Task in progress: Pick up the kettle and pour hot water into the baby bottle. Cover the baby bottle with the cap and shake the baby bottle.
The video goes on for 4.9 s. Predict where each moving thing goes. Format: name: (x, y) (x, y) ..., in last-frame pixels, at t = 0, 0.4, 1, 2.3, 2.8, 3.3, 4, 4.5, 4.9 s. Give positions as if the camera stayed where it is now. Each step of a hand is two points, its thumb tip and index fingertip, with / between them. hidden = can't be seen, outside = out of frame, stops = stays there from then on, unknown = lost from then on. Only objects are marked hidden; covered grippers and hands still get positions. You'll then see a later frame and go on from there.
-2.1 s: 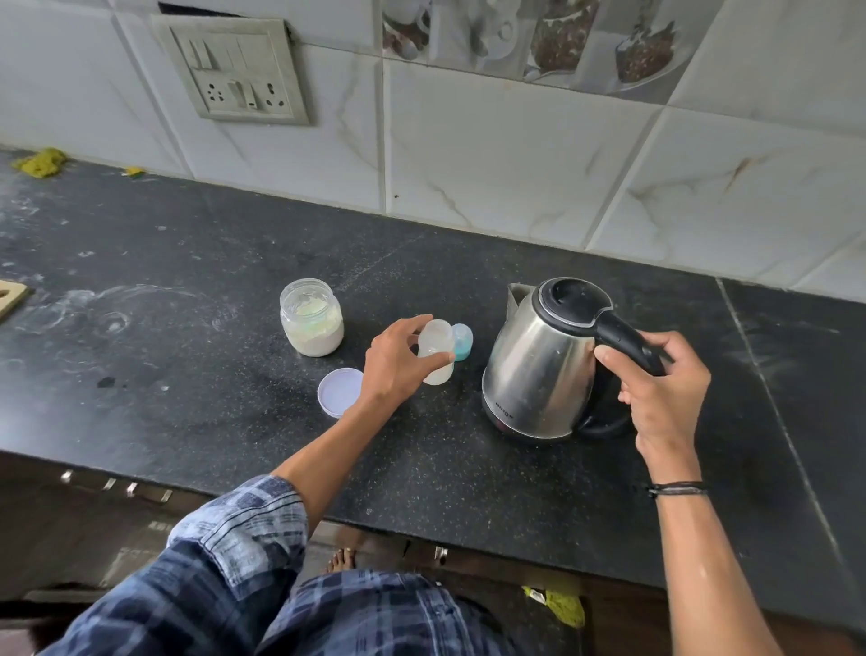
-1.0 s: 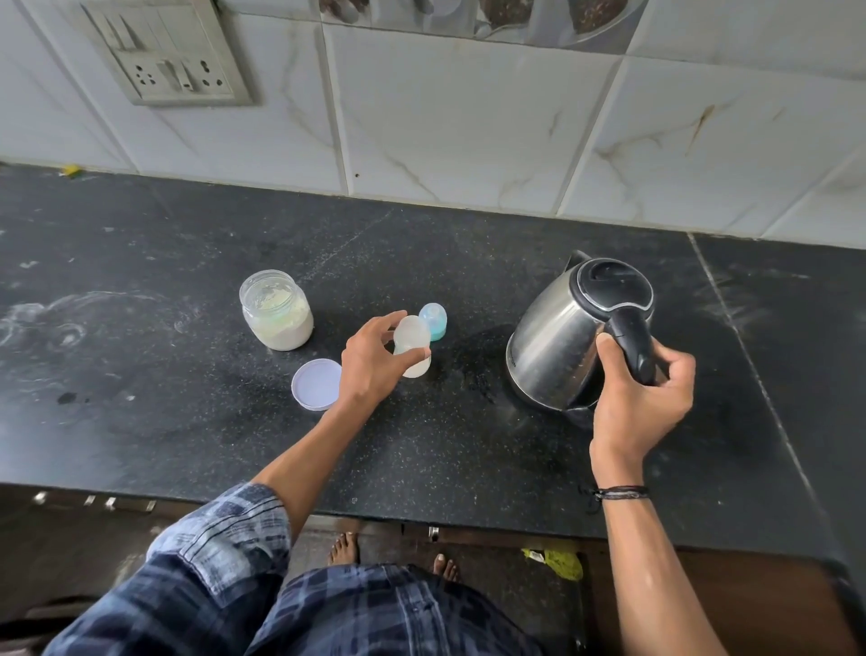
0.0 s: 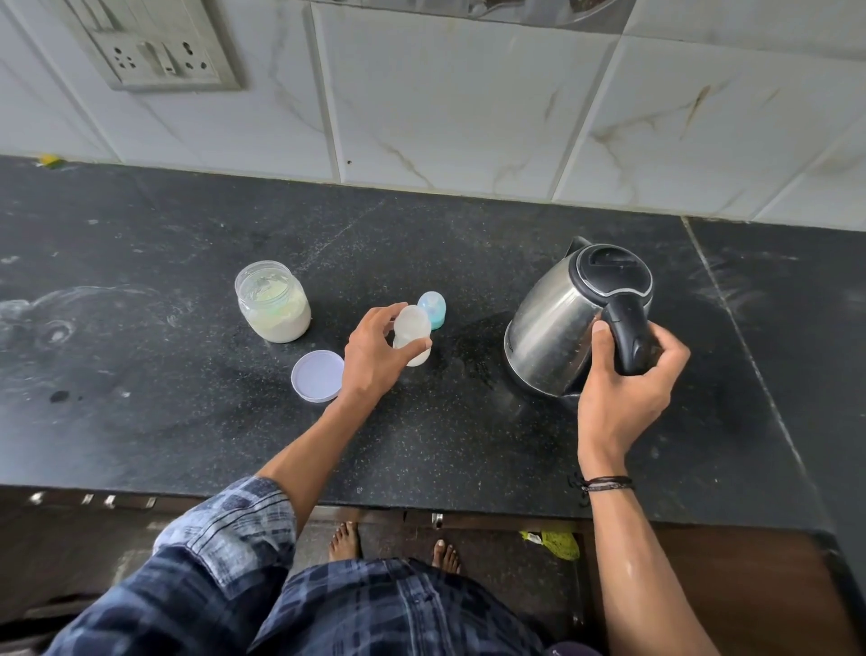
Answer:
translucent baby bottle: (413, 333) (412, 332) (410, 334) (405, 340) (403, 342) stops
teal baby bottle cap with clear dome: (432, 308) (432, 308) (432, 308) (412, 311) stops
right hand: (604, 323)/(644, 327) (581, 337)/(630, 337) (450, 318)/(438, 288) (411, 325)/(403, 288) (393, 323)/(411, 295) (404, 336)/(416, 294) (392, 337)/(414, 274) (400, 337)/(415, 284) (398, 336)/(416, 286)

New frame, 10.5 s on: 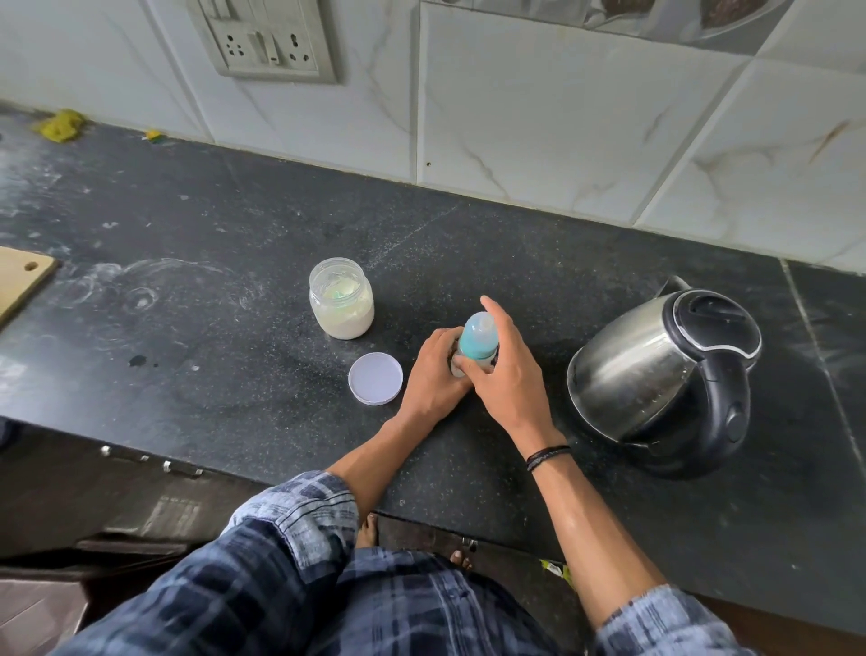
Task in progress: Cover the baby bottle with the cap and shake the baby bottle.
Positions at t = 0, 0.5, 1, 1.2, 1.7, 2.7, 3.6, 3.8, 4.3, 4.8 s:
translucent baby bottle: (465, 365) (493, 343) (537, 335) (525, 327) (528, 292) (494, 335) (499, 369) (489, 377) (481, 373) (533, 292)
teal baby bottle cap with clear dome: (478, 337) (531, 303) (570, 268) (583, 281) (624, 265) (529, 288) (510, 336) (496, 346) (494, 339) (625, 260)
left hand: (486, 364)/(472, 336) (509, 362)/(488, 323) (499, 391)/(472, 315) (447, 363)/(431, 316) (434, 394)/(437, 358) (449, 402)/(437, 386) (446, 396)/(437, 387) stops
right hand: (455, 363)/(483, 303) (488, 336)/(553, 271) (516, 323)/(586, 227) (514, 320)/(606, 245) (517, 286)/(642, 243) (483, 322)/(559, 255) (481, 363)/(523, 312) (469, 374)/(504, 324) (461, 375)/(506, 315) (525, 290)/(655, 238)

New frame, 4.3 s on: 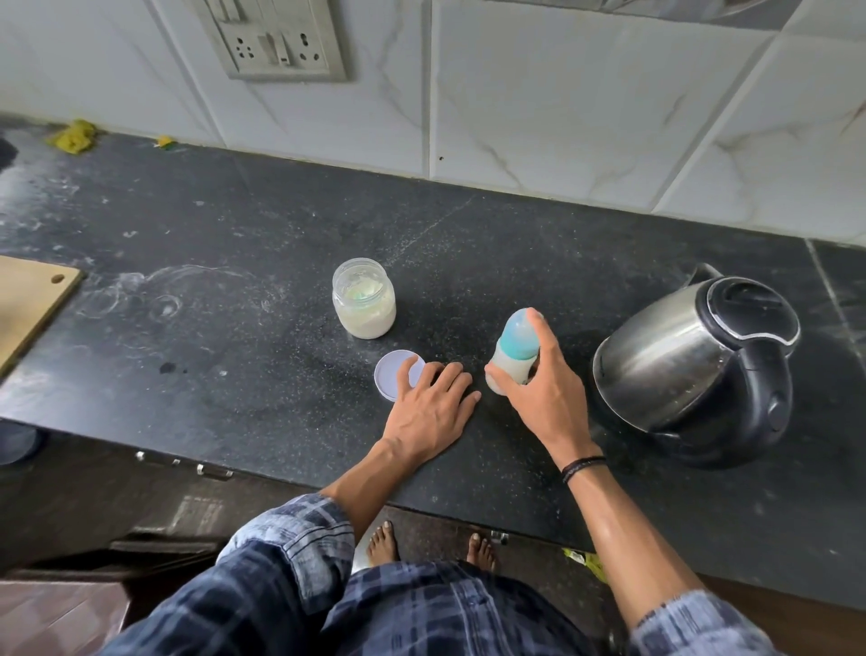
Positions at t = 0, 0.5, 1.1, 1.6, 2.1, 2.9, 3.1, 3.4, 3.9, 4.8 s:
translucent baby bottle: (509, 369) (568, 288) (578, 285) (586, 270) (553, 298) (555, 305) (589, 274) (573, 264) (575, 272) (566, 281)
teal baby bottle cap with clear dome: (521, 334) (665, 253) (677, 261) (689, 237) (618, 250) (614, 249) (680, 259) (670, 236) (667, 239) (657, 248)
right hand: (488, 372)/(533, 311) (559, 286)/(696, 229) (557, 284)/(686, 233) (578, 264)/(716, 214) (549, 280)/(656, 217) (558, 281)/(661, 219) (582, 261)/(699, 237) (570, 252)/(692, 213) (569, 256)/(685, 222) (565, 264)/(680, 225)

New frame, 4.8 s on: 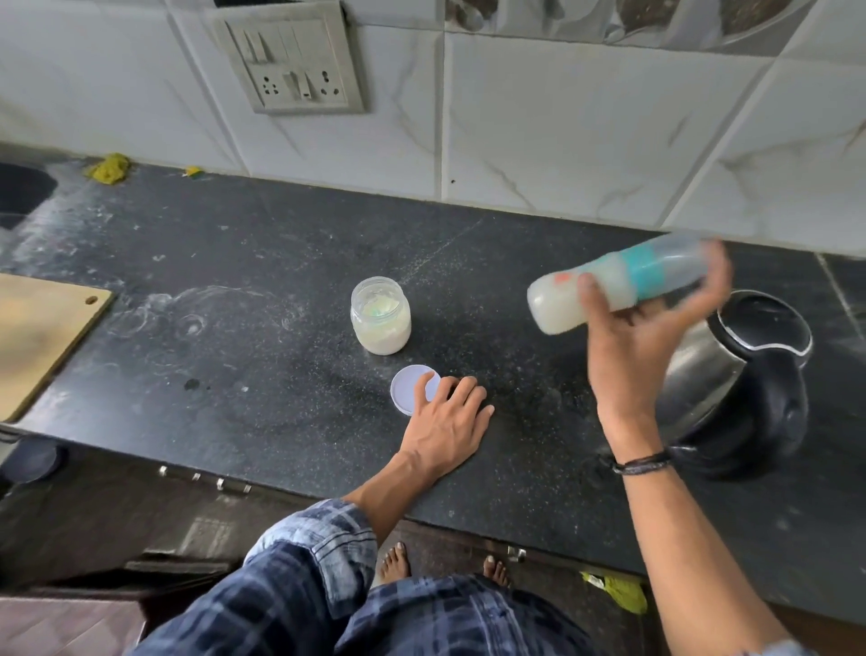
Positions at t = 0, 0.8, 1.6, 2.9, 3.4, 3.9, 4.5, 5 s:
translucent baby bottle: (578, 295) (625, 269) (590, 285) (555, 321) (550, 327) (571, 309) (540, 332) (568, 306)
teal baby bottle cap with clear dome: (664, 262) (740, 247) (684, 247) (621, 281) (609, 284) (664, 292) (596, 286) (660, 283)
right hand: (577, 279)/(686, 240) (612, 262)/(761, 225) (589, 268)/(726, 219) (560, 303)/(665, 255) (558, 313)/(664, 263) (576, 299)/(693, 272) (546, 316)/(646, 266) (573, 298)/(690, 259)

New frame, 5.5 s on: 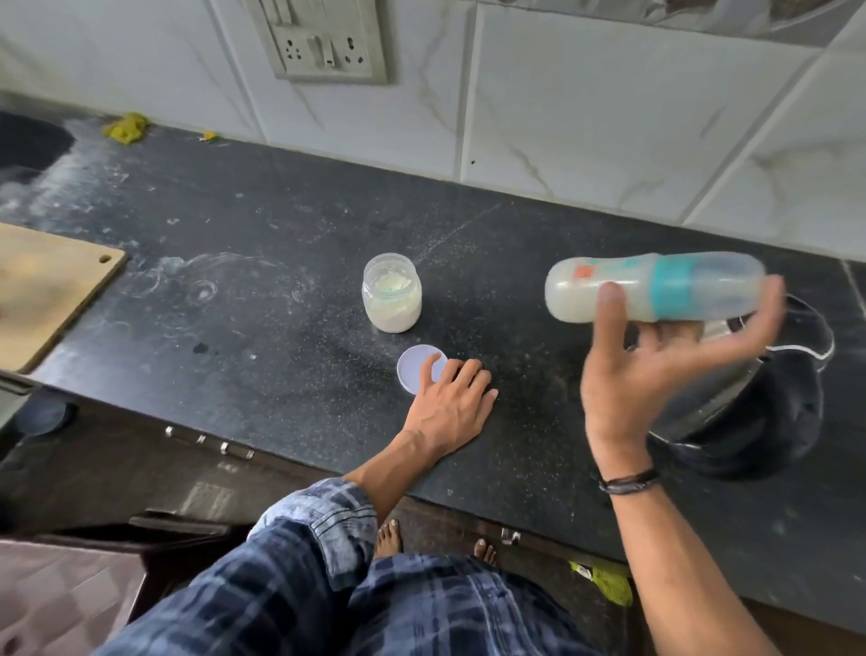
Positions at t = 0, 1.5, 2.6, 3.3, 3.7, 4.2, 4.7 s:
translucent baby bottle: (599, 289) (543, 318) (593, 290) (574, 287) (604, 275) (559, 307) (526, 371)
teal baby bottle cap with clear dome: (705, 285) (606, 285) (696, 268) (658, 242) (702, 246) (631, 269) (537, 340)
right hand: (588, 289)/(722, 261) (554, 305)/(653, 260) (618, 274)/(734, 256) (603, 260)/(705, 220) (628, 255)/(727, 231) (580, 287)/(659, 249) (512, 371)/(545, 324)

